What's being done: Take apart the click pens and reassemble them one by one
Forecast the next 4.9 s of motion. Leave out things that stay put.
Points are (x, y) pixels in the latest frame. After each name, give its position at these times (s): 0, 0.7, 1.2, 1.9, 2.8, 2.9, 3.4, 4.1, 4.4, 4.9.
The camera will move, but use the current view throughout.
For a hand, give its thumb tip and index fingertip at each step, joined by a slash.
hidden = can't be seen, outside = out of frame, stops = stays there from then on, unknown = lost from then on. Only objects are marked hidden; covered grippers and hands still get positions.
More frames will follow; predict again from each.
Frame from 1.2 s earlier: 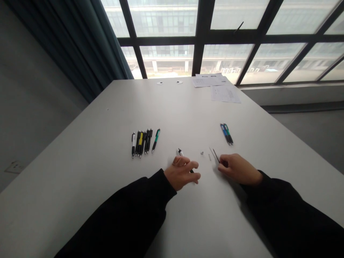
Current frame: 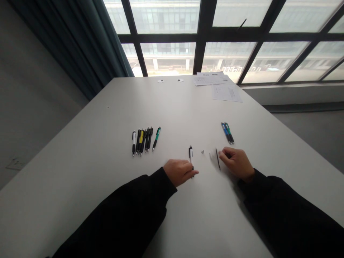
white click pen with black grip: (191, 158) (191, 158) (191, 158) (190, 162) (193, 174) (194, 174) (194, 175) (194, 175) stops
thin ink refill: (218, 159) (218, 159) (218, 159) (221, 167) (225, 151) (225, 151) (220, 156) (210, 166) stops
left hand: (199, 173)/(187, 174) (199, 175)/(187, 175) (199, 175)/(187, 175) (189, 164)/(194, 166) (200, 170)/(203, 172) (201, 171)/(203, 172) (201, 170)/(202, 172) (201, 170)/(204, 173) (201, 173)/(205, 171) (201, 173)/(205, 169)
right hand: (220, 152)/(228, 161) (218, 153)/(225, 162) (217, 153)/(225, 162) (225, 162)/(223, 166) (226, 153)/(225, 151) (226, 153)/(225, 152) (222, 158)/(221, 156) (212, 164)/(213, 168) (213, 161)/(214, 167) (212, 161)/(214, 167)

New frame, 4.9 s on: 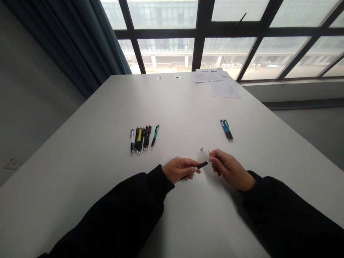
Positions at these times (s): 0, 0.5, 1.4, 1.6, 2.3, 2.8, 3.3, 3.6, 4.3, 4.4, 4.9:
white click pen with black grip: (194, 169) (192, 164) (188, 159) (188, 159) (188, 160) (191, 163) (190, 162) stops
silver pen tip cone: (202, 149) (202, 149) (202, 149) (202, 149) (202, 149) (202, 149) (204, 154) stops
small pen spring: (209, 152) (209, 152) (208, 152) (209, 153) (209, 154) (205, 161) hidden hidden hidden hidden hidden
left hand: (200, 170)/(203, 165) (198, 169)/(197, 162) (190, 161)/(192, 159) (190, 161)/(193, 159) (190, 162)/(193, 160) (193, 164)/(195, 163) (192, 163)/(195, 162) stops
right hand: (210, 157)/(213, 164) (211, 157)/(212, 163) (213, 156)/(208, 151) (212, 157)/(210, 152) (212, 158)/(209, 154) (207, 163)/(206, 160) (210, 157)/(199, 151) (210, 157)/(205, 157) (210, 160)/(205, 158) stops

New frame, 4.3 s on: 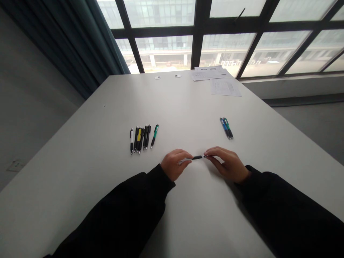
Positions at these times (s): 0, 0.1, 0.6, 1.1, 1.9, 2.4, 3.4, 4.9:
white click pen with black grip: (190, 159) (190, 159) (190, 159) (191, 159) (193, 160) (195, 161) (195, 161) (159, 169)
left hand: (191, 161)/(193, 159) (191, 161)/(193, 159) (191, 161)/(193, 159) (192, 161)/(194, 159) (193, 162)/(196, 161) (195, 163)/(197, 162) (194, 160)/(195, 164) (159, 183)/(150, 125)
right hand: (211, 159)/(205, 157) (210, 159)/(205, 157) (211, 158)/(207, 156) (210, 160)/(206, 158) (207, 163)/(207, 160) (207, 162)/(210, 168) (206, 162)/(210, 170) (159, 205)/(180, 219)

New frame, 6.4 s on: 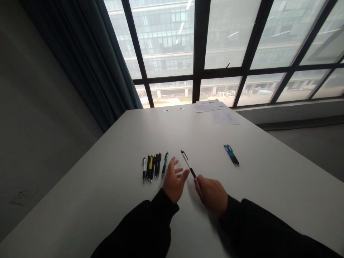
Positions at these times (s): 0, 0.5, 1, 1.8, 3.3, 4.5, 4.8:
white click pen with black grip: (189, 165) (221, 153) (227, 154) (228, 154) (221, 150) stops
green click pen with black grip: (165, 164) (165, 164) (165, 164) (165, 164) (186, 166) (191, 151) (192, 152)
left hand: (187, 168)/(176, 158) (196, 181)/(195, 184) (197, 181)/(196, 185) (197, 182)/(196, 186) (184, 165)/(183, 162) (153, 159)/(157, 153) (151, 162)/(156, 159)
right hand: (196, 180)/(200, 186) (227, 163)/(229, 169) (230, 163)/(233, 170) (230, 164)/(234, 171) (205, 164)/(204, 163) (231, 150)/(237, 143) (231, 150)/(235, 145)

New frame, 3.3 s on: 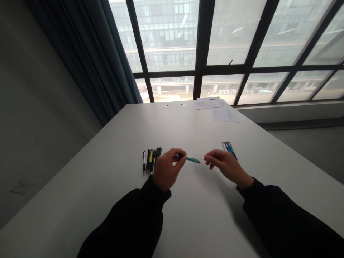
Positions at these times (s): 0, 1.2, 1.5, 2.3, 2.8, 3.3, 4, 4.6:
green click pen with black grip: (188, 158) (197, 137) (197, 138) (195, 139) (195, 141) (195, 144) (174, 153) (174, 160)
silver pen tip cone: hidden (161, 142) (161, 145) (159, 145) hidden hidden (138, 134) hidden
left hand: (186, 157)/(185, 154) (159, 146)/(163, 140) (158, 148)/(163, 145) (156, 146)/(161, 148) (152, 144)/(157, 159) (151, 146)/(153, 169) (154, 138)/(153, 137) (189, 166)/(194, 157)
right hand: (206, 157)/(205, 157) (236, 140)/(243, 133) (236, 141)/(240, 135) (235, 143)/(236, 136) (235, 143)/(231, 138) (237, 142)/(232, 148) (203, 180)/(210, 185) (201, 165)/(206, 179)

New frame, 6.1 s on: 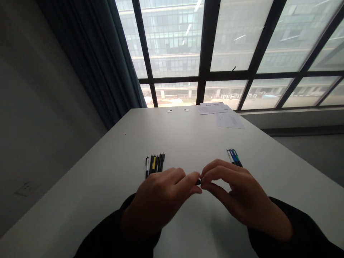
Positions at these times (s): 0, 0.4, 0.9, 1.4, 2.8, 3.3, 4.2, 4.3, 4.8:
green click pen with black grip: (195, 182) (195, 181) (190, 181) (136, 193) (138, 182) (134, 182) (138, 183) stops
small pen spring: hidden hidden hidden hidden (203, 194) (208, 176) (209, 184) stops
left hand: (198, 190)/(197, 178) (196, 186)/(195, 182) (190, 184)/(192, 184) (189, 184)/(190, 185) (200, 197)/(178, 199) (194, 192)/(174, 193) (198, 193)/(177, 194) stops
right hand: (207, 188)/(205, 188) (205, 185)/(202, 187) (209, 188)/(204, 184) (207, 185)/(206, 186) (209, 200)/(209, 197) (211, 182)/(212, 182) (212, 191)/(209, 184) (211, 191)/(211, 186) (211, 191)/(209, 188)

